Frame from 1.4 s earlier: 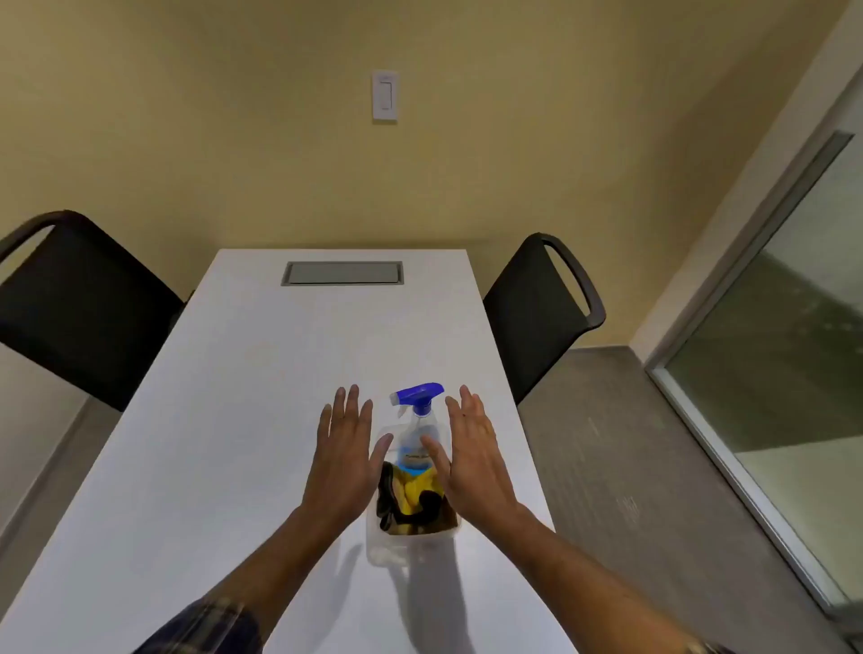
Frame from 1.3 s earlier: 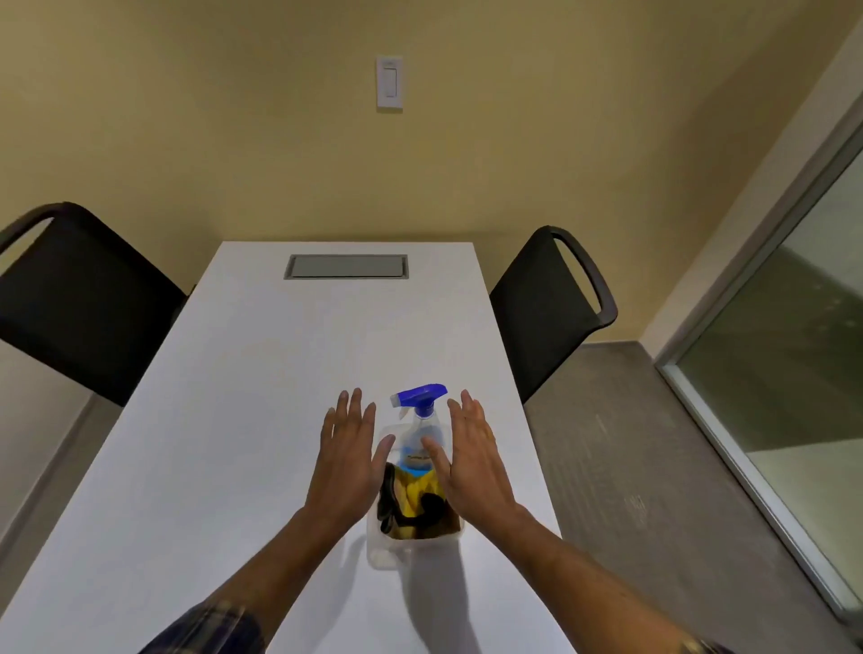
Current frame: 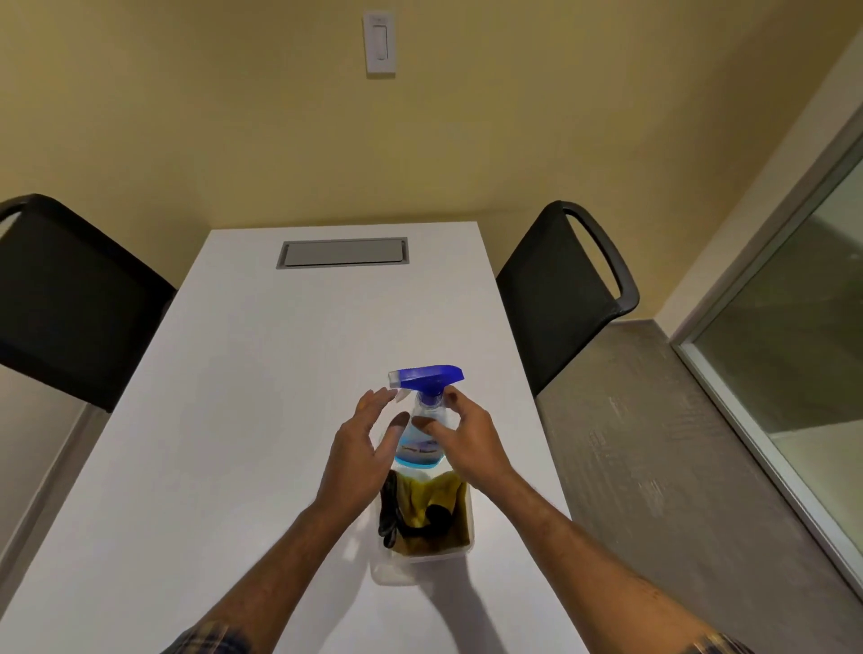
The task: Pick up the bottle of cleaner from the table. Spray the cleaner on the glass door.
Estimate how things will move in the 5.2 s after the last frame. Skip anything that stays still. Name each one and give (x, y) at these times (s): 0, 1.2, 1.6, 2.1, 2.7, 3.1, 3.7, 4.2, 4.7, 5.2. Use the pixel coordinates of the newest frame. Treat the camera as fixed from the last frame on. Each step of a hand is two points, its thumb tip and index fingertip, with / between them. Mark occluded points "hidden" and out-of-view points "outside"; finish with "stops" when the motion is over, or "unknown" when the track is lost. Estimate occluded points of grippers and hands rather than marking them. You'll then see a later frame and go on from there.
spray bottle of blue cleaner: (423, 426) outside hidden hidden hidden hidden hidden hidden hidden hidden
left hand: (402, 419)/(391, 385) outside unknown
right hand: (416, 414)/(430, 393) outside unknown

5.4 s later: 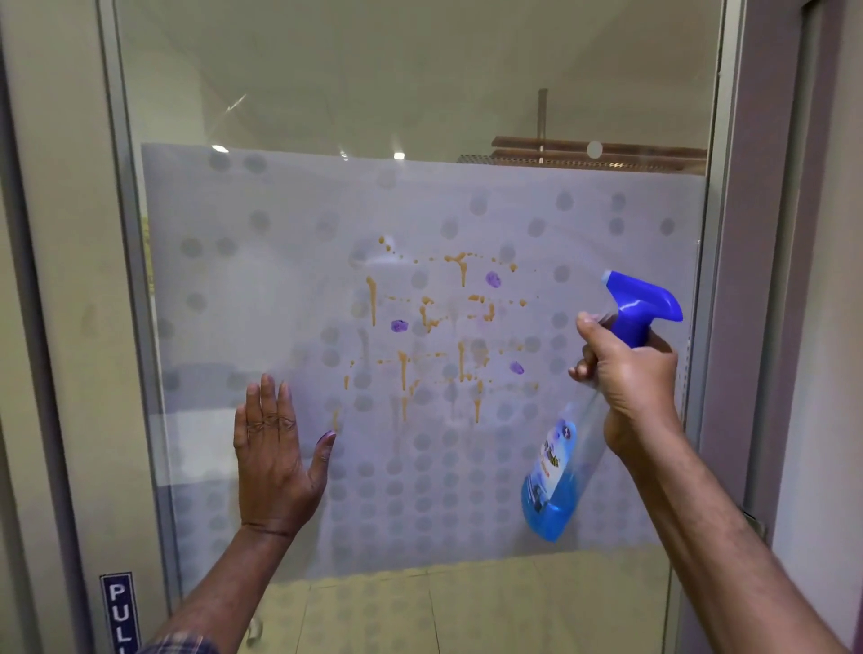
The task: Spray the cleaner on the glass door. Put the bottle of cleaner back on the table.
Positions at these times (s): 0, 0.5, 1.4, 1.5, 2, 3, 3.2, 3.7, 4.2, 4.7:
spray bottle of blue cleaner: (580, 425) (489, 365) (449, 536) (466, 552) (558, 554) outside hidden hidden hidden hidden
left hand: (323, 423)/(273, 380) (323, 422)/(273, 381) (323, 423)/(274, 382) (323, 423)/(273, 383) (333, 432)/(278, 388) outside outside unknown
right hand: (581, 316)/(598, 328) (475, 258)/(482, 266) (400, 432)/(412, 446) (421, 443)/(431, 458) (524, 430)/(530, 432) outside unknown

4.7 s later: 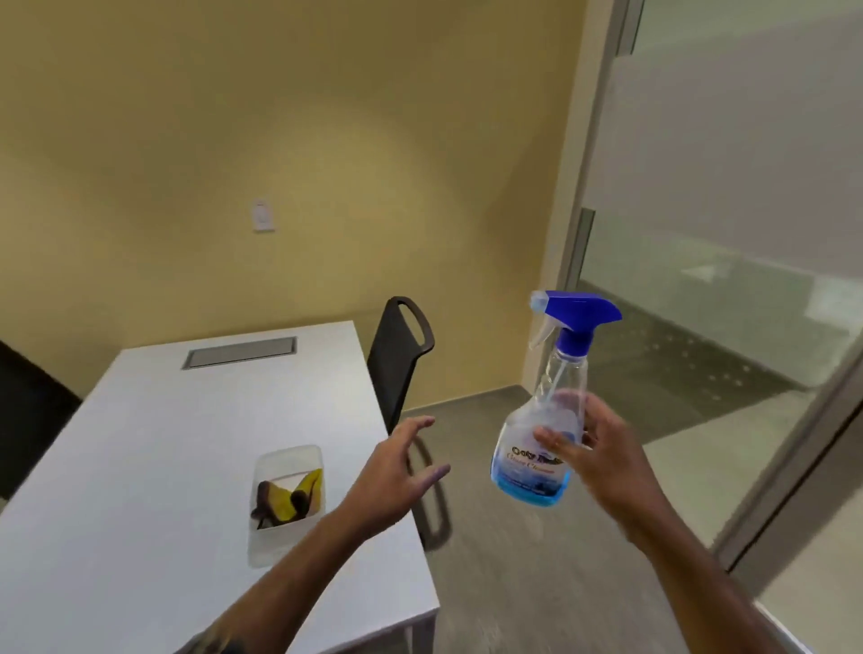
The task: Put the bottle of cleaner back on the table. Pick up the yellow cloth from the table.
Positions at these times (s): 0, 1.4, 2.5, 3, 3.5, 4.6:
spray bottle of blue cleaner: (550, 415) (302, 368) (292, 409) stops
left hand: (452, 462)/(436, 417) (255, 436)/(229, 414) (258, 466)/(247, 446) (277, 477)/(259, 457) (285, 492)/(255, 466) (290, 498)/(259, 467)
right hand: (537, 431)/(545, 401) (298, 376)/(304, 358) (287, 415)/(293, 401) (289, 419)/(298, 400) (288, 466)/(293, 452) (295, 475)/(300, 473)

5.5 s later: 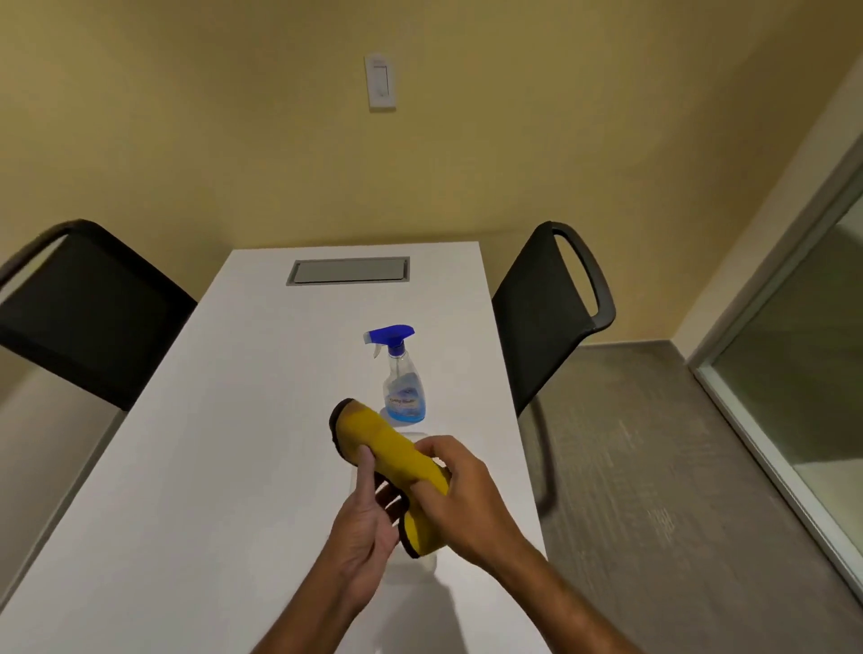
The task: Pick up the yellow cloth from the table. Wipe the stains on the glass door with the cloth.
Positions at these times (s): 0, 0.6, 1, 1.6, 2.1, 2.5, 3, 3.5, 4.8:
yellow cloth with black trim: (392, 467) (515, 473) outside hidden hidden hidden hidden hidden hidden
left hand: (367, 450)/(400, 461) (482, 415)/(523, 421) (858, 559)/outside unknown
right hand: (410, 471)/(406, 453) (556, 428)/(582, 402) outside unknown

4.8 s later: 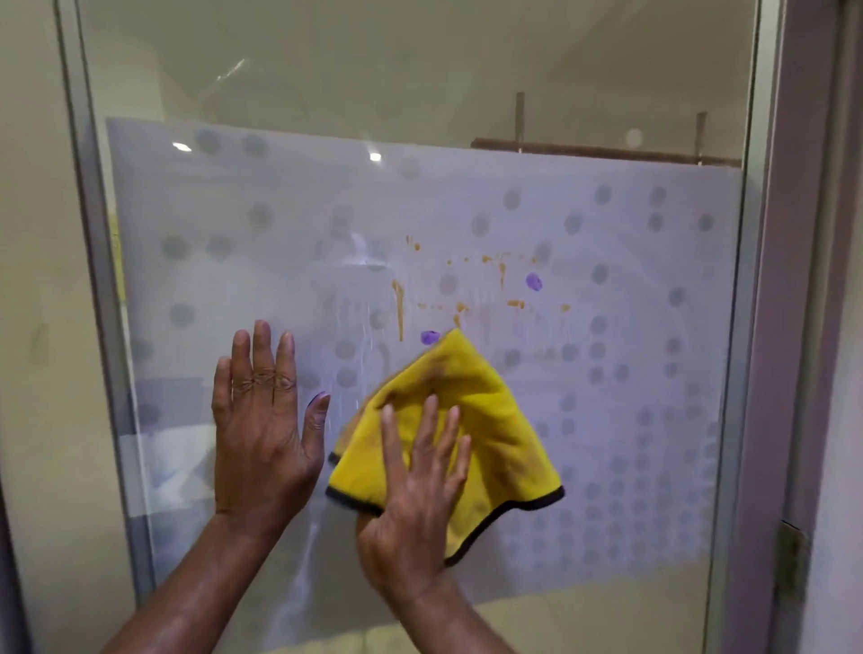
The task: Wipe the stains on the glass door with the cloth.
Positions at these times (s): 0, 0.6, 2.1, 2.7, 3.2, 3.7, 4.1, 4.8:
yellow cloth with black trim: (445, 438) (627, 448) (564, 517) (671, 316) (393, 339) (583, 491) (679, 351) (414, 312)
left hand: (316, 387)/(272, 333) (318, 388)/(272, 333) (311, 386)/(266, 333) (318, 388)/(279, 332) (264, 387)/(252, 334) (334, 390)/(279, 338) (335, 387)/(276, 339) (316, 385)/(274, 339)
right hand: (381, 487)/(392, 402) (578, 477)/(614, 432) (525, 506)/(515, 470) (627, 281)/(662, 277) (363, 401)/(348, 319) (584, 447)/(571, 422) (641, 329)/(692, 318) (382, 372)/(370, 291)

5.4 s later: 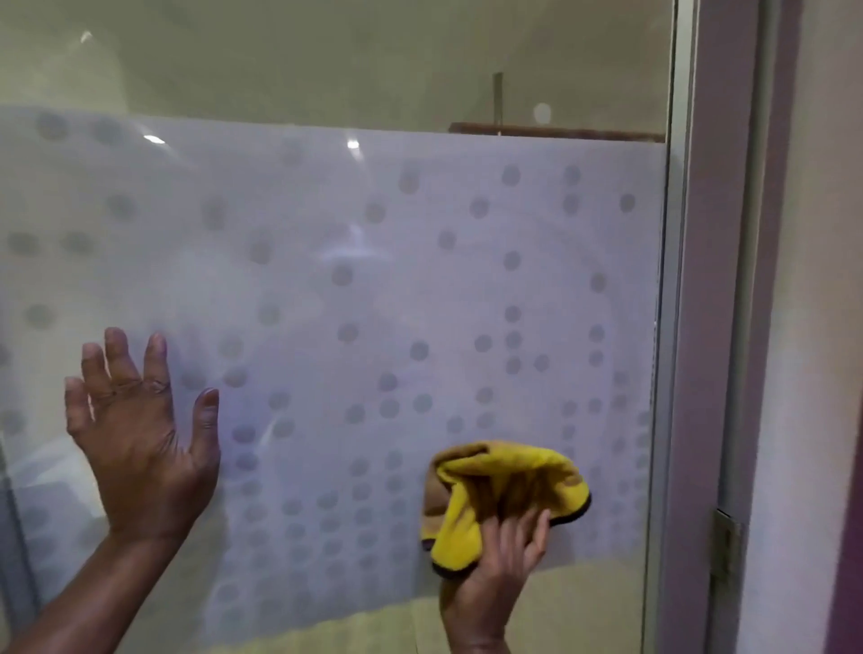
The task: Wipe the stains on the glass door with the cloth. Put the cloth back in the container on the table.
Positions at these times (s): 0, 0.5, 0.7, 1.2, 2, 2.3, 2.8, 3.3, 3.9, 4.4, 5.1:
yellow cloth with black trim: (500, 499) (623, 383) (605, 310) (349, 456) outside outside outside hidden hidden hidden hidden
left hand: (200, 388)/(142, 335) (200, 387)/(137, 335) (200, 387)/(138, 336) (205, 389)/(144, 336) outside outside unknown
right hand: (479, 510)/(483, 504) (592, 351)/(636, 353) (563, 278)/(601, 264) (319, 524)/(297, 445) outside outside outside unknown

